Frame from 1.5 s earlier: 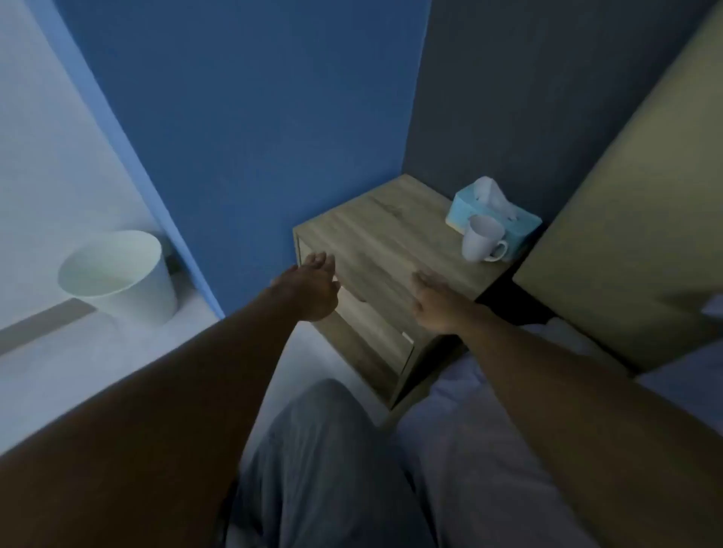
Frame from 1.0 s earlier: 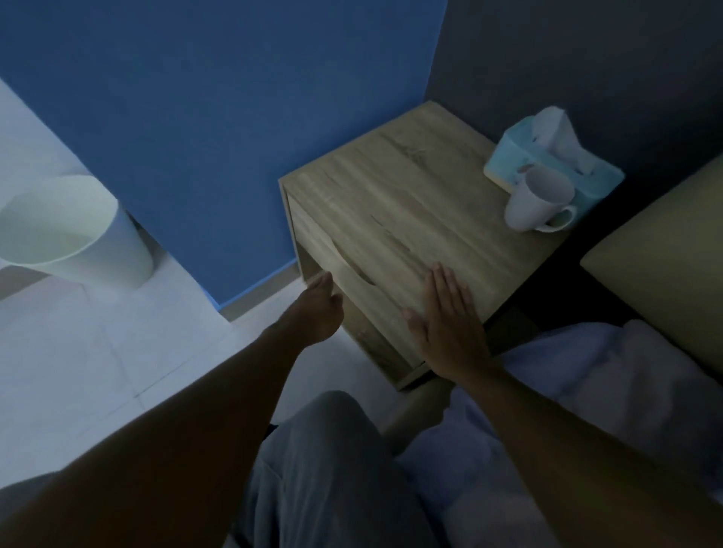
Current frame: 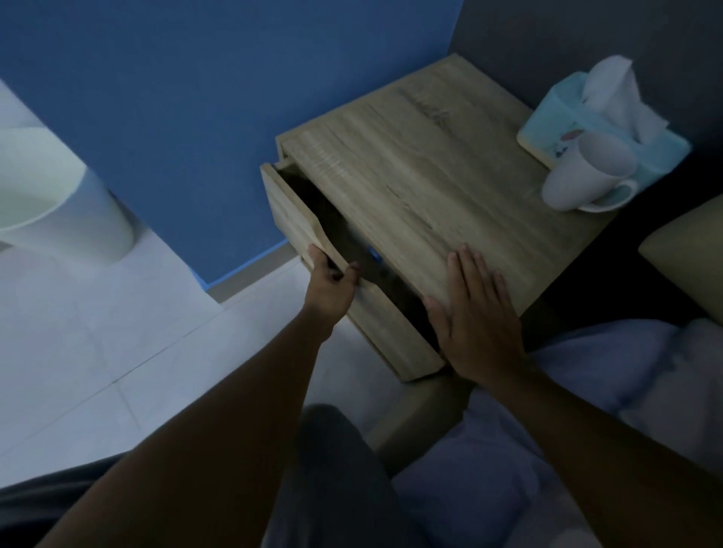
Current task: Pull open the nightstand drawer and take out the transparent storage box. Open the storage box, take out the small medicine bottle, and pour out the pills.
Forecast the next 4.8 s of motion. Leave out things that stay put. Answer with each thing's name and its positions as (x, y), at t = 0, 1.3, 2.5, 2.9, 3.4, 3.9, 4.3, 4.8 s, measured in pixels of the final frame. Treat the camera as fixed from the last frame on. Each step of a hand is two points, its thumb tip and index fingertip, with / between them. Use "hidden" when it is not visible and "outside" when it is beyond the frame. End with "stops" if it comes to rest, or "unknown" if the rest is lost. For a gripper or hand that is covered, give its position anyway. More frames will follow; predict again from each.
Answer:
wooden nightstand drawer: (350, 277) (336, 309) stops
transparent storage box with blue handle: (374, 255) (374, 255) (307, 271) (331, 167) (363, 131) (364, 126) (357, 121) (353, 122)
left hand: (356, 264)/(327, 240) (278, 320)/(210, 254) (245, 223)/(233, 218) (234, 86)/(224, 91) (301, 68)/(289, 74) (290, 79)/(273, 69) (320, 124)/(315, 139) (316, 158)/(318, 139)
right hand: (432, 293)/(456, 256) (415, 316)/(437, 269) (359, 296)/(365, 292) (402, 182)/(408, 188) (417, 143)/(427, 148) (407, 133)/(460, 102) (374, 162)/(432, 105) (366, 189)/(426, 116)

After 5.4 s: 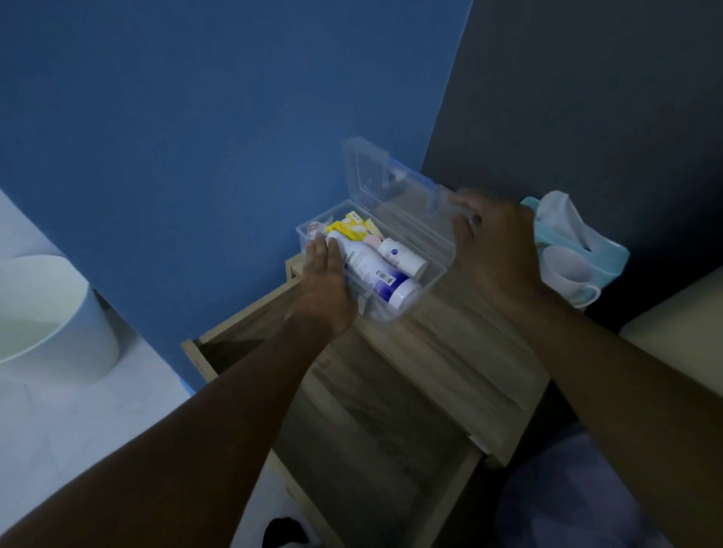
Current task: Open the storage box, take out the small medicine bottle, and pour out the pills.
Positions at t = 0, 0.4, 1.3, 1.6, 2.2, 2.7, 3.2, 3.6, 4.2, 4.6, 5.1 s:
small clear medicine jar: hidden hidden hidden (380, 232) (433, 242) (453, 267) (471, 277) (471, 280) (467, 294) (445, 311) (458, 326)
small round pink cap: (372, 241) (372, 241) (370, 237) (379, 225) (443, 233) (487, 264) (501, 270) (502, 274) (506, 290) (536, 282) (513, 352)
left hand: (347, 286)/(328, 235) (334, 287)/(335, 238) (331, 283)/(333, 235) (324, 288)/(332, 240) (405, 228)/(419, 237) (446, 259)/(465, 256) (459, 271)/(488, 277) (459, 275)/(482, 277) (450, 284)/(484, 286) (437, 300)/(453, 299) (471, 337)/(469, 318)
right hand: (460, 211)/(456, 195) (463, 238)/(507, 192) (367, 238)/(363, 235) (379, 227)/(376, 226) (449, 242)/(435, 226) (490, 266)/(466, 237) (493, 283)/(487, 211) (483, 295)/(484, 218) (508, 287)/(472, 269) (527, 285)/(518, 270) (502, 356)/(507, 357)

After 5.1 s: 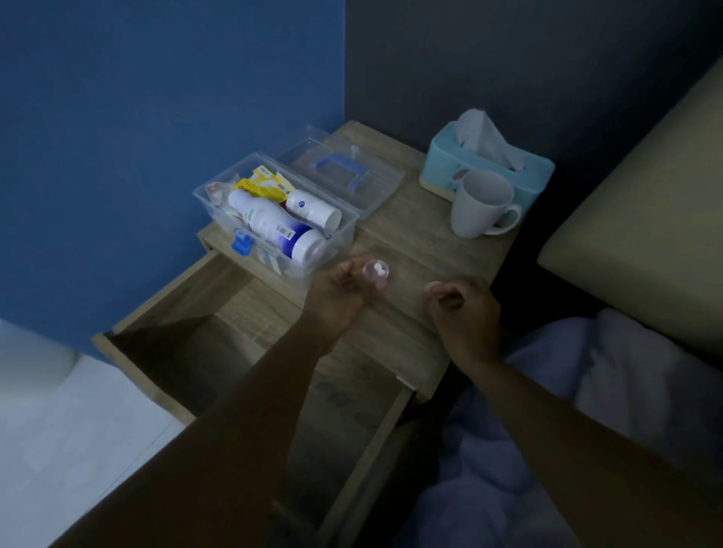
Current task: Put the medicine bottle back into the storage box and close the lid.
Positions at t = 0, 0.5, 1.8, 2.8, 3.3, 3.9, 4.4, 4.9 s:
transparent storage box with blue handle: (277, 218) (277, 218) (277, 218) (277, 218) (277, 218) (277, 218) (278, 215) (263, 210)
small clear medicine jar: (376, 271) (391, 270) (388, 276) stops
white mug: (481, 205) (481, 205) (478, 202) (437, 225) (434, 240) (443, 237) stops
left hand: (383, 280)/(382, 261) (400, 275)/(389, 253) (371, 320)/(357, 282) (372, 323)/(358, 284) (369, 321)/(356, 285) (269, 316)/(269, 291) (263, 276)/(249, 225) (266, 276)/(248, 223)
right hand: (426, 294)/(431, 293) (421, 300)/(434, 284) (462, 222)/(475, 192) (419, 233)/(453, 194) (416, 252)/(448, 212) (340, 210)/(366, 188) (383, 163)/(356, 180) (326, 164)/(335, 151)

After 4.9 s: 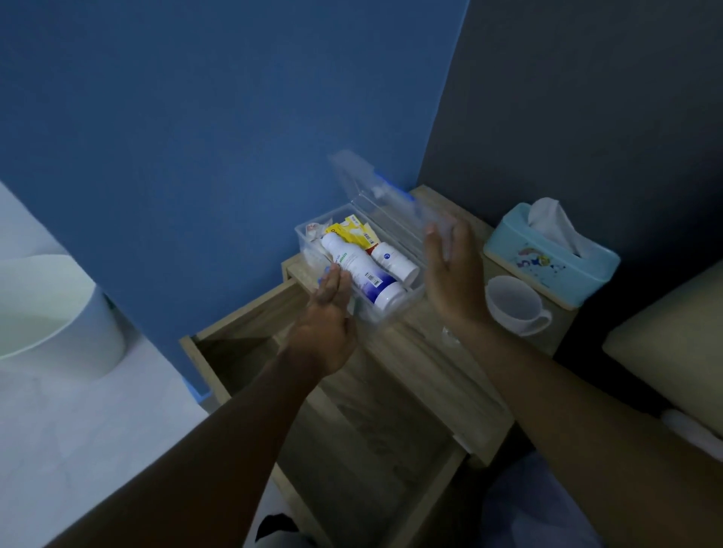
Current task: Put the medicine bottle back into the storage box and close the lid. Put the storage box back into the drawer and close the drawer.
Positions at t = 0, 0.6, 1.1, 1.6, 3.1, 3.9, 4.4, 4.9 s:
transparent storage box with blue handle: (364, 258) (357, 255) (359, 255) (361, 254) (361, 261) (321, 388) (326, 395) (330, 398)
left hand: (350, 314)/(344, 265) (325, 299)/(314, 270) (325, 284)/(306, 264) (324, 279)/(303, 251) (321, 227)/(304, 225) (263, 345)/(242, 340) (281, 368)/(272, 361) (289, 379)/(272, 347)
right hand: (430, 229)/(435, 218) (365, 300)/(369, 263) (370, 304)/(373, 268) (370, 307)/(372, 266) (414, 269)/(426, 273) (388, 403)/(403, 394) (384, 410)/(401, 398) (376, 419)/(390, 390)

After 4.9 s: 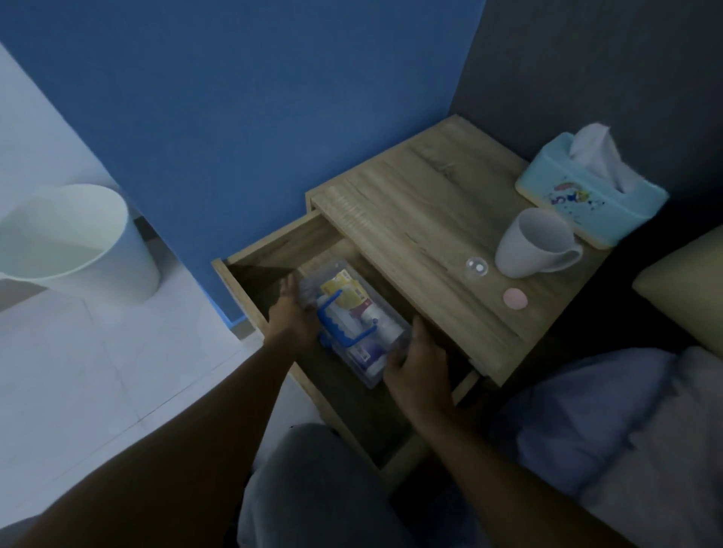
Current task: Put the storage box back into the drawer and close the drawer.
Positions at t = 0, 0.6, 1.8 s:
wooden nightstand drawer: (345, 345) (339, 339) (378, 304)
left hand: (314, 302)/(297, 273) (291, 353)/(252, 319) (387, 294)/(361, 271)
right hand: (396, 340)/(410, 316) (467, 359)/(468, 313) (465, 356)/(466, 327)

